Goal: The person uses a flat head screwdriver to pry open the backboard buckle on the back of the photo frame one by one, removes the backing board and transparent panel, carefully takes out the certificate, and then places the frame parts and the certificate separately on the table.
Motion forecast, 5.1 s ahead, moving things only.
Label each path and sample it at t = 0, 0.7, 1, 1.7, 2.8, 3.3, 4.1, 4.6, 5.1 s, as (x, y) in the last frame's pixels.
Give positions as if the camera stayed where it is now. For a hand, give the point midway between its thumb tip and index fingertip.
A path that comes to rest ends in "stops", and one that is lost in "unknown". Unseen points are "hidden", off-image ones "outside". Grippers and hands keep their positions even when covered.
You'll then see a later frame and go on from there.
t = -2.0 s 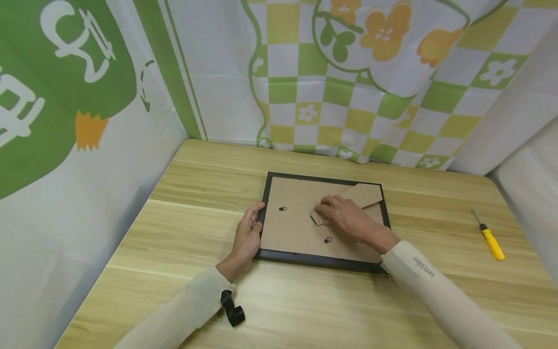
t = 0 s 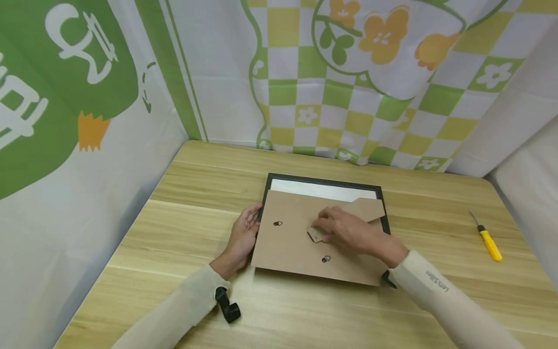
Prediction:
brown cardboard backing board: (318, 238) (318, 238) (321, 238) (323, 240) hidden hidden (435, 237) stops
black photo frame: (322, 222) (322, 222) (322, 222) (322, 223) (325, 223) (317, 228) (315, 229) stops
left hand: (254, 211) (255, 211) (255, 212) (254, 212) (258, 215) (249, 219) (247, 220) (248, 222) (246, 224)
right hand: (308, 232) (311, 228) (322, 218) (331, 212) unknown

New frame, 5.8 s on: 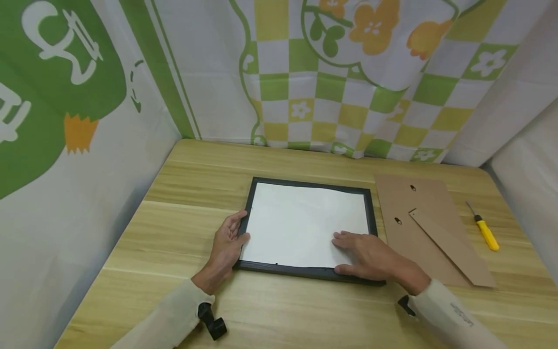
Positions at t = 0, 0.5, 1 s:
right hand: (325, 252) (340, 249) (365, 232)

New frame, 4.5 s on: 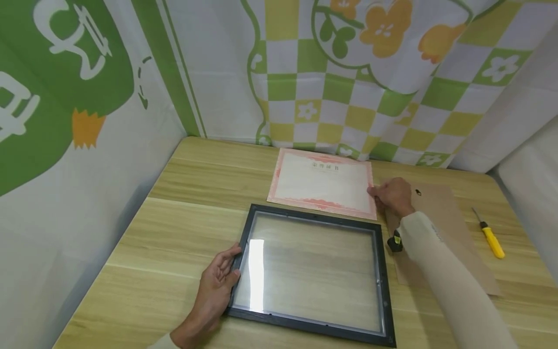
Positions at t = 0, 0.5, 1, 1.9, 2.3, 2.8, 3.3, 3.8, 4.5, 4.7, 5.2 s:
transparent plastic panel: (312, 269) (312, 269) (312, 269) (315, 269) (315, 267) (315, 265) (315, 252) (290, 182) (198, 204) (199, 206) (202, 208)
right hand: (363, 195) (371, 212) (369, 225) stops

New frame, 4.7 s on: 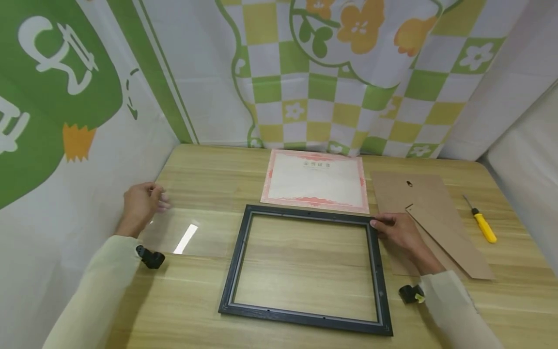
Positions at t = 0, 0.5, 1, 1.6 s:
left hand: (159, 189) (163, 196) (166, 199) (167, 200)

